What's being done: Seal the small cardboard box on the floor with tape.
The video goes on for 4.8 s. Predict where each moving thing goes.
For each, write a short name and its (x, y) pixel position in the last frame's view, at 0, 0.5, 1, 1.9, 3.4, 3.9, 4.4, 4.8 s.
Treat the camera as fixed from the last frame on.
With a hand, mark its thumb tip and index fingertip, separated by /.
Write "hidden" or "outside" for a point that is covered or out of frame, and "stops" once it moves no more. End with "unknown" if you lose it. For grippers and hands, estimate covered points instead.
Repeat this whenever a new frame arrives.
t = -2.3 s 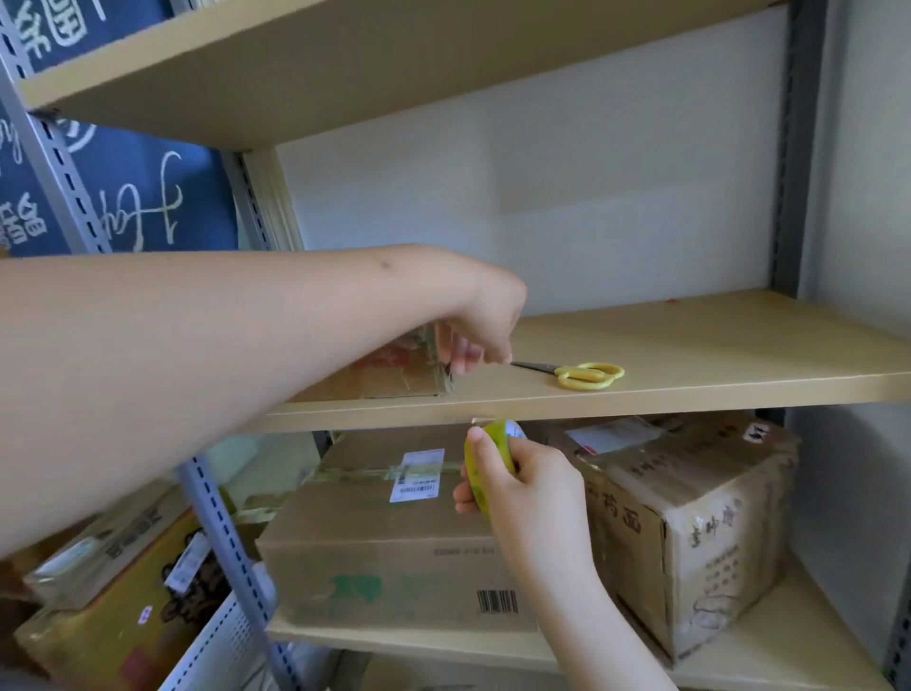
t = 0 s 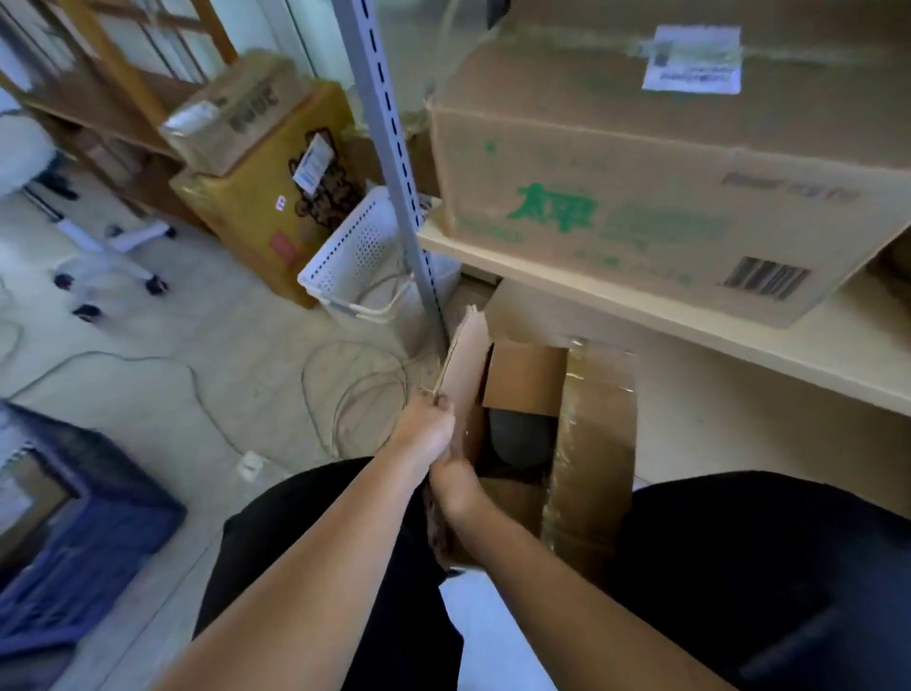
left hand: (443, 393)/(435, 399) (485, 404)/(471, 411) (482, 432)/(470, 420) unknown
right hand: (433, 436)/(438, 433) (492, 397)/(458, 416) (511, 429)/(508, 438) unknown

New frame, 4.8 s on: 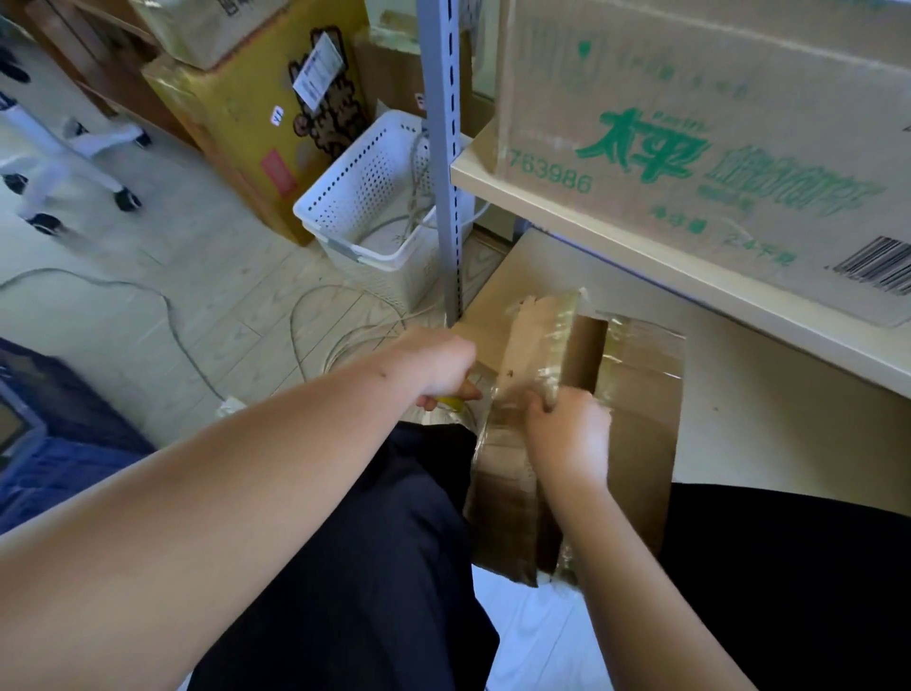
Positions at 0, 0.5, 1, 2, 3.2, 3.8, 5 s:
small brown cardboard box: (576, 435) (584, 442) (590, 443) hidden (592, 447) stops
yellow-green tape roll: (453, 406) (464, 403) (458, 408) hidden (470, 405) (433, 394) (369, 374)
yellow-handled scissors: hidden hidden hidden hidden (529, 384) (508, 454) (478, 404)
left hand: (484, 392)/(442, 386) (495, 396)/(456, 405) (497, 401)/(474, 419) unknown
right hand: (539, 389)/(542, 417) (564, 408)/(560, 419) (506, 391)/(573, 423) unknown

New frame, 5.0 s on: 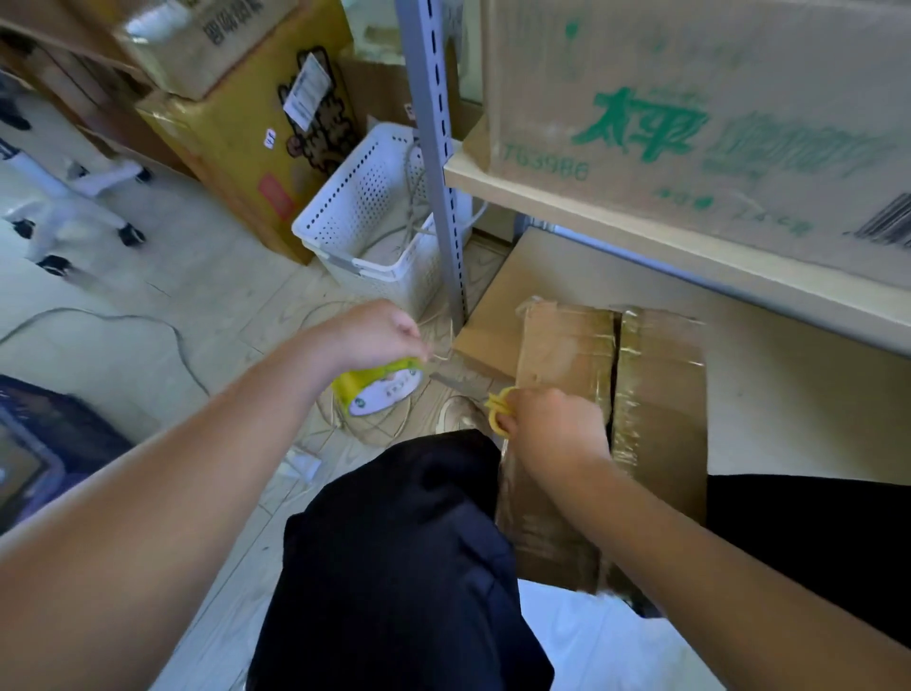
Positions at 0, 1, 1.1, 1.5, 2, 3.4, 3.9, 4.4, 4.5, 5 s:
small brown cardboard box: (609, 449) hidden hidden hidden hidden (600, 450) (588, 447) (658, 412) (665, 408) (685, 393)

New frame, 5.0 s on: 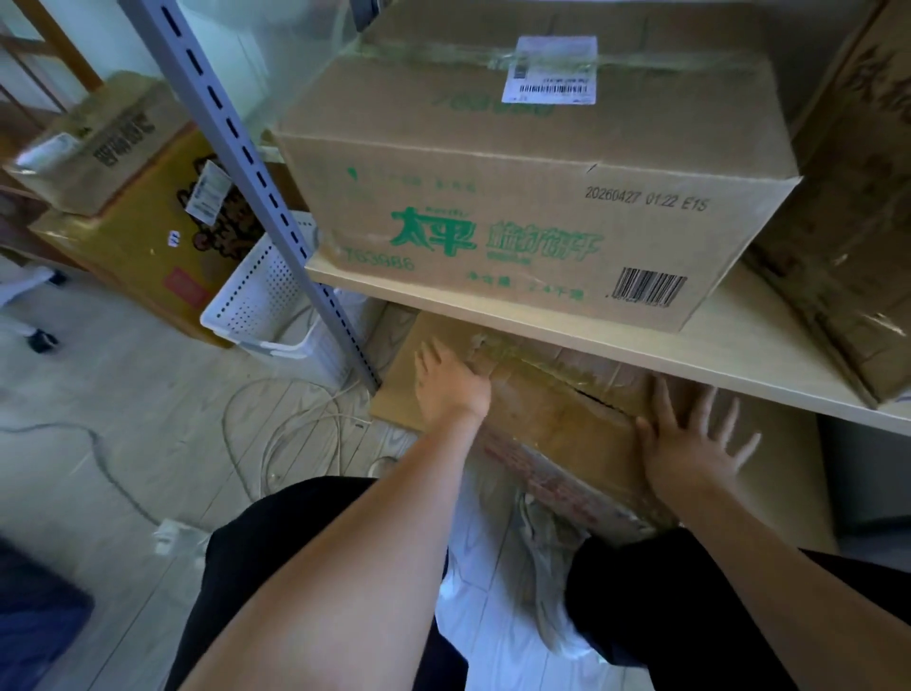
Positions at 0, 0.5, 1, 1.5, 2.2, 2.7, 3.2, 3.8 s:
small brown cardboard box: (569, 427) (579, 431) (560, 434) (561, 452) stops
yellow-green tape roll: hidden outside outside outside outside hidden (679, 473) (546, 415)
left hand: (469, 368)/(435, 348) (478, 422)/(469, 440) (486, 375)/(490, 393) unknown
right hand: (641, 411)/(663, 376) (674, 408)/(695, 433) (697, 427)/(728, 413) unknown

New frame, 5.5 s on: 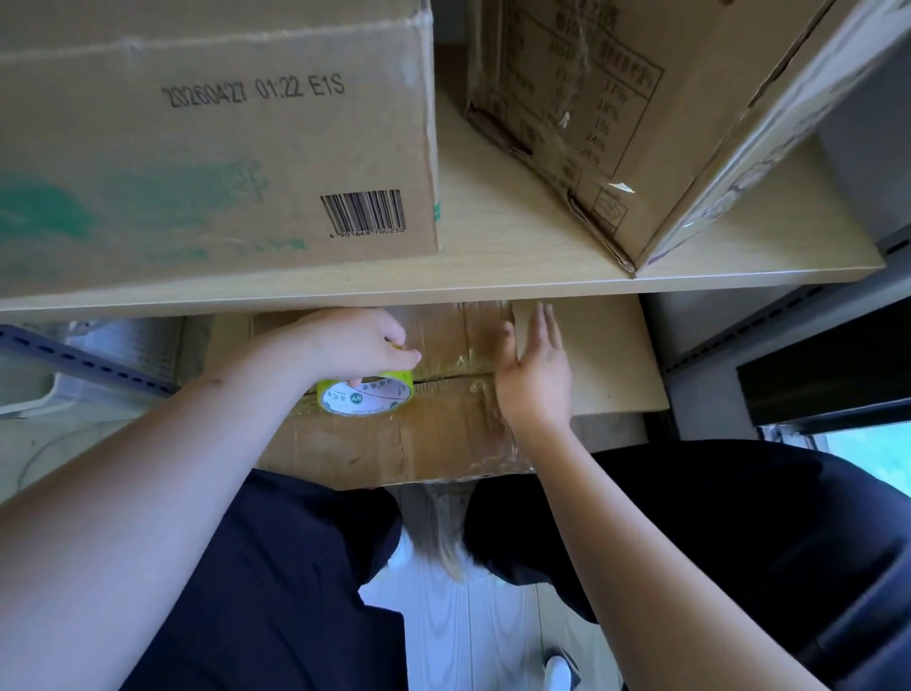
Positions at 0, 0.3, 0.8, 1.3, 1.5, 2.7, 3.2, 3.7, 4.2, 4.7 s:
small brown cardboard box: (406, 406) (406, 406) (407, 409) (472, 350) stops
yellow-green tape roll: (366, 390) (374, 381) (363, 384) (343, 361) (331, 355) (228, 350) (184, 372) (248, 377) (316, 377) (314, 385)
left hand: (430, 359)/(395, 366) (415, 370)/(383, 376) (383, 374)/(362, 388) (373, 375)/(332, 373) (365, 361)/(309, 367) (247, 341)/(206, 358) (215, 366)/(181, 380) (245, 381)/(245, 376) (304, 379)/(272, 355) outside/(309, 15)
right hand: (511, 322)/(546, 304) (477, 328)/(519, 301) (393, 308)/(416, 291) (393, 294)/(410, 296) (386, 315)/(416, 308) (321, 340)/(359, 312) (319, 338)/(357, 305) (242, 373)/(230, 330) (328, 350)/(332, 298) (417, 79)/(419, 132)

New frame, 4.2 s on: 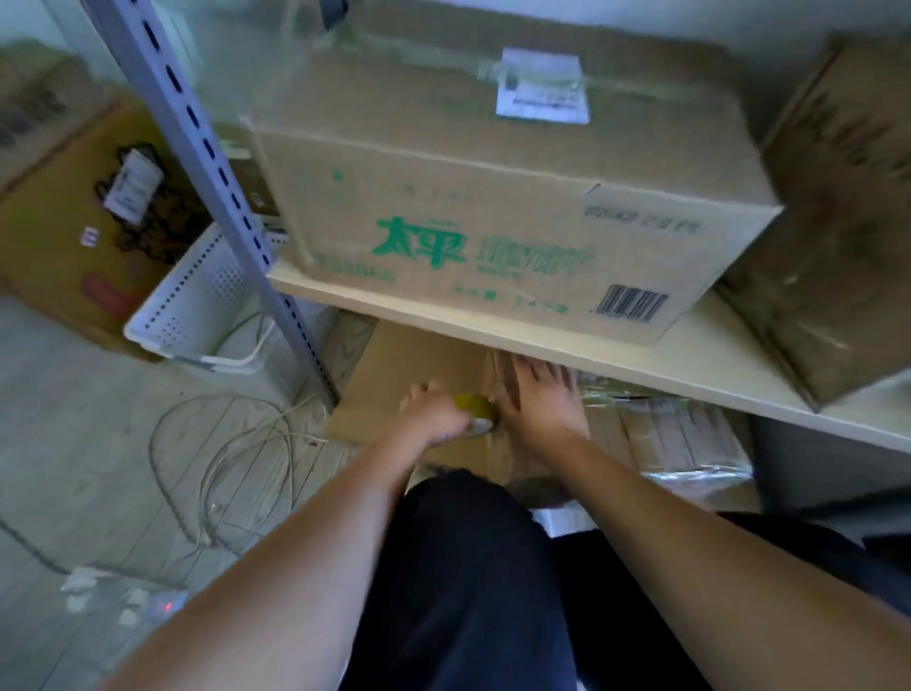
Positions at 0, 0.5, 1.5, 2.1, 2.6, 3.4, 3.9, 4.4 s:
yellow-green tape roll: (474, 413) (470, 419) (470, 419) (470, 419) (451, 417) (407, 416) (384, 420) (361, 425)
yellow-handled scissors: hidden hidden hidden (510, 391) (501, 396) (470, 449) (450, 457) (479, 370)
left hand: (473, 411)/(442, 383) (836, 209)/(847, 231) (695, 227)/(751, 279) (434, 397)/(422, 405) (476, 408)/(480, 409) (448, 399)/(441, 407) (381, 421)/(358, 420) (393, 415)/(378, 419)
right hand: (505, 393)/(516, 354) outside unknown

